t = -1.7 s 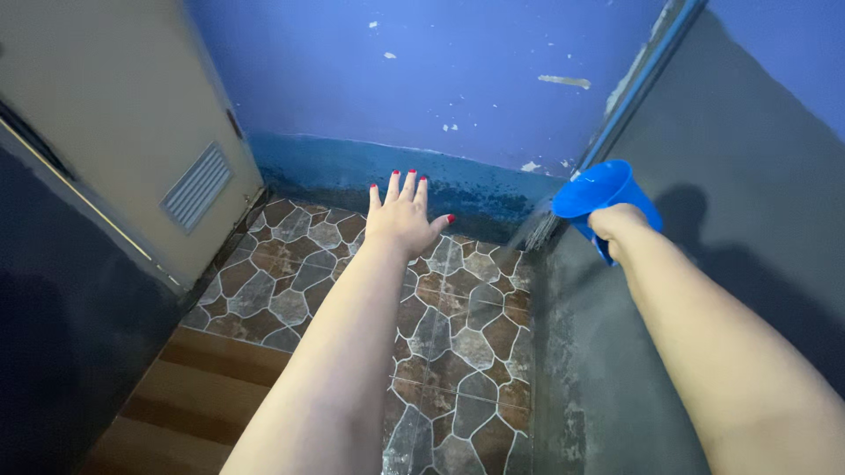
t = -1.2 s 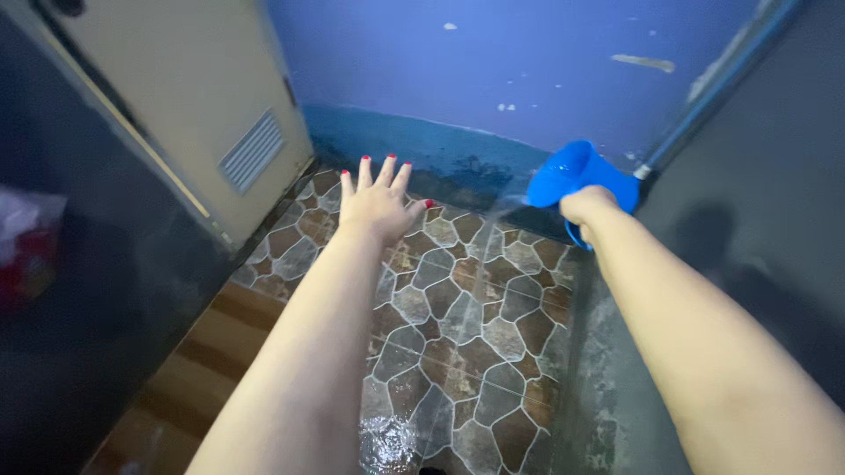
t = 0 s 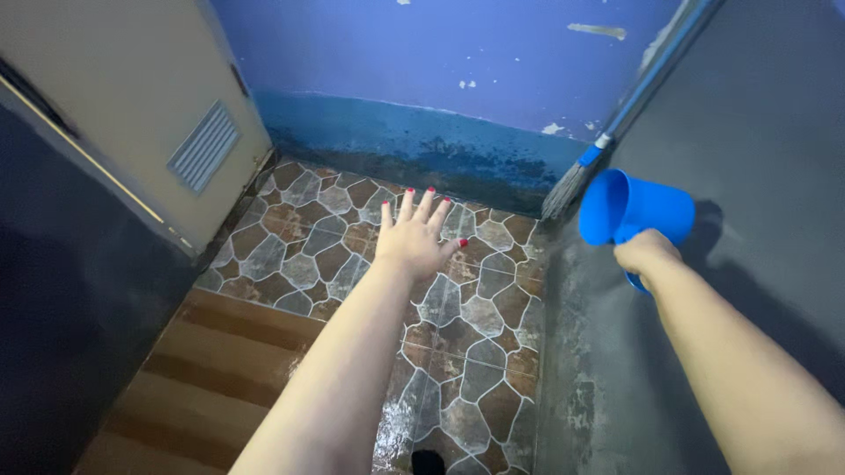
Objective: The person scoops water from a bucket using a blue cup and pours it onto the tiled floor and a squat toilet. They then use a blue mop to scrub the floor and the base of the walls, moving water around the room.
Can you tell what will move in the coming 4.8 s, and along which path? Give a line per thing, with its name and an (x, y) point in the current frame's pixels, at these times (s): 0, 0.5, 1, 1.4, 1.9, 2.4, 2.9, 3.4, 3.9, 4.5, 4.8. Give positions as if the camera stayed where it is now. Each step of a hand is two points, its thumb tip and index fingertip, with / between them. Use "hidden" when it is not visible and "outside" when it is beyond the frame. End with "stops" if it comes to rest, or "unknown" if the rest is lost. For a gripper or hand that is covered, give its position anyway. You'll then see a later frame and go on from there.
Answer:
blue plastic cup with handle: (638, 211) (507, 242) (265, 221) (399, 275) (604, 371) (289, 368) outside outside outside outside outside
left hand: (460, 241)/(445, 196) (263, 304)/(244, 256) (50, 349)/(24, 300) (210, 373)/(192, 320) (413, 449)/(393, 379) outside outside outside outside outside outside
right hand: (621, 255)/(633, 254) (486, 289)/(505, 279) (269, 283)/(290, 258) (394, 349)/(415, 319) (558, 444)/(587, 427) (323, 429)/(336, 410) outside outside outside outside outside

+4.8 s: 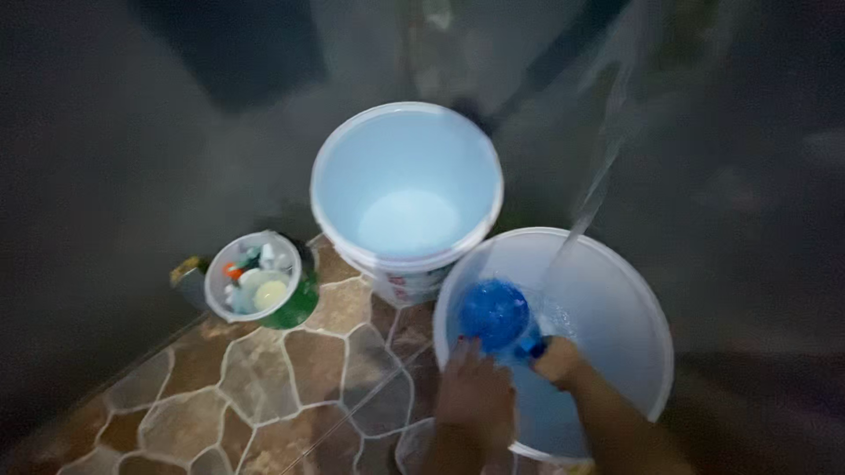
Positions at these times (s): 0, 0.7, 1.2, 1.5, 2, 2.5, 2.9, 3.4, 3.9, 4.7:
blue plastic cup with handle: (496, 317) outside hidden hidden hidden hidden hidden hidden hidden hidden
left hand: (516, 392)/(505, 372) outside unknown
right hand: (531, 363)/(536, 358) outside unknown

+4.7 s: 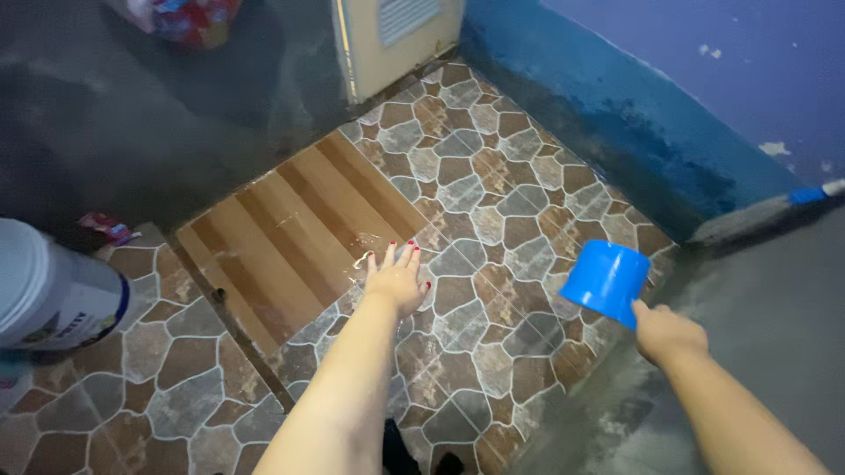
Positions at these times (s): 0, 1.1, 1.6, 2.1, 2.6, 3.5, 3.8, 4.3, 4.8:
blue plastic cup with handle: (606, 281) (435, 73) (117, 109) outside outside (7, 290) (18, 307) outside outside
left hand: (426, 284)/(416, 248) (303, 129)/(267, 97) outside outside outside (19, 368)/(6, 404) (9, 356)/outside outside (43, 391)/(65, 442)
right hand: (652, 327)/(641, 312) (454, 103)/(465, 90) (164, 121)/(182, 107) outside outside (34, 282)/(34, 280) (48, 287)/(48, 288) outside outside

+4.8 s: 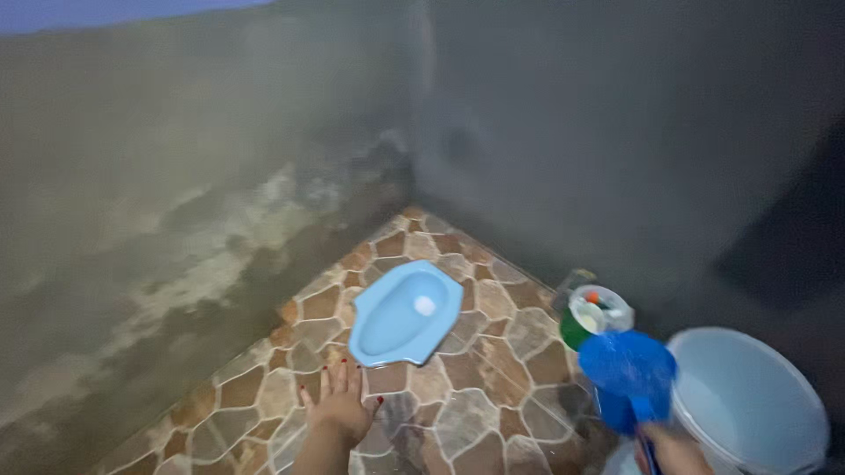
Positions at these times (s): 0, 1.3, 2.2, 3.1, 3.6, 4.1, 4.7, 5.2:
blue plastic cup with handle: (629, 377) (591, 215) (720, 105) outside outside hidden hidden hidden
left hand: (378, 399)/(355, 365) (305, 301)/(280, 271) (433, 284)/(412, 247) (452, 406)/(429, 363) (448, 462)/(420, 417) outside/(288, 457) outside outside
right hand: (641, 423)/(638, 433) (584, 174)/(597, 183) (703, 209)/(733, 167) outside outside (477, 397)/(487, 387) (94, 467)/(105, 400) outside

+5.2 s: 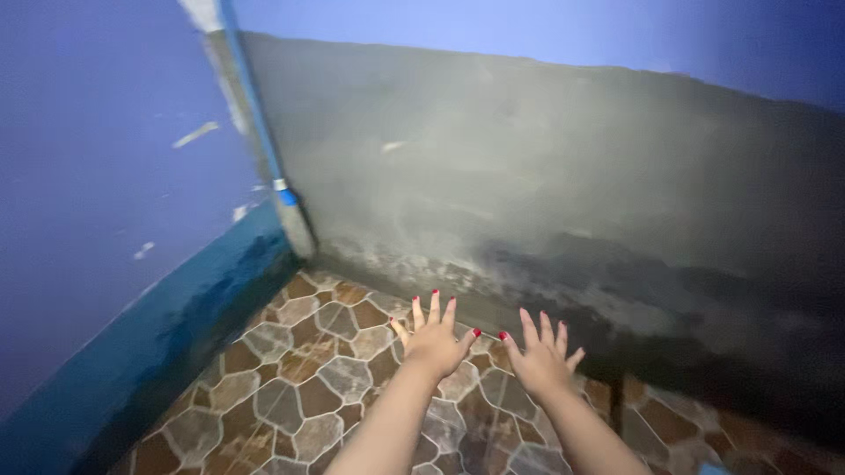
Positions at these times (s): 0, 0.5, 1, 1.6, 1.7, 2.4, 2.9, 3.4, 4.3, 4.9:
blue-handled mop: (257, 125) (257, 125) (257, 125) (257, 125) (229, 33) (210, 6) (196, 27) (201, 56) outside (101, 45)
left hand: (476, 335)/(450, 299) (416, 253)/(387, 239) (333, 166)/(303, 151) (245, 62)/(219, 49) (248, 62)/(223, 49) (227, 14)/(208, 0) (204, 17)/(195, 18) (199, 15)/(189, 19) (208, 9)/(202, 18) (172, 61)/(166, 67)
right hand: (503, 339)/(525, 311) (444, 249)/(453, 229) (366, 150)/(367, 143) (270, 42)/(277, 47) (259, 31)/(266, 36) outside outside outside outside outside

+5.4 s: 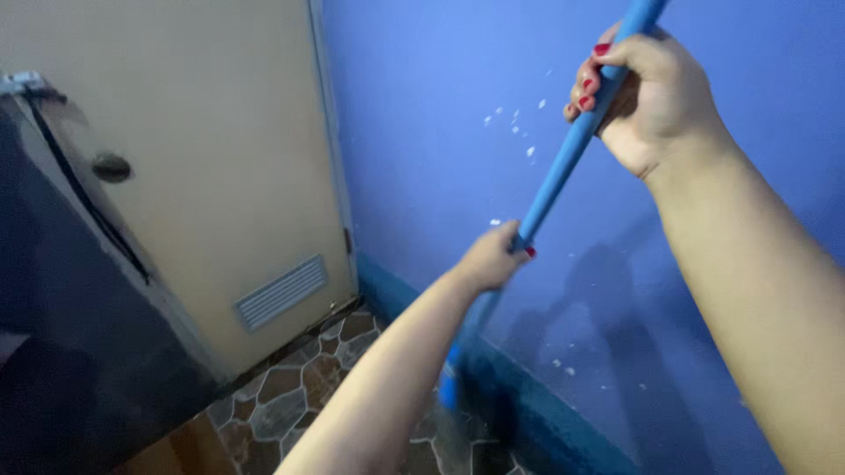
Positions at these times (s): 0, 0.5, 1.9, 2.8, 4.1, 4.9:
blue-handled mop: (535, 218) (391, 322) (425, 336) outside outside outside
left hand: (533, 255)/(528, 235) (428, 331)/(422, 325) (459, 369)/(464, 364) outside outside outside
right hand: (608, 57)/(607, 52) (421, 346)/(425, 339) (472, 423)/(475, 423) outside outside outside

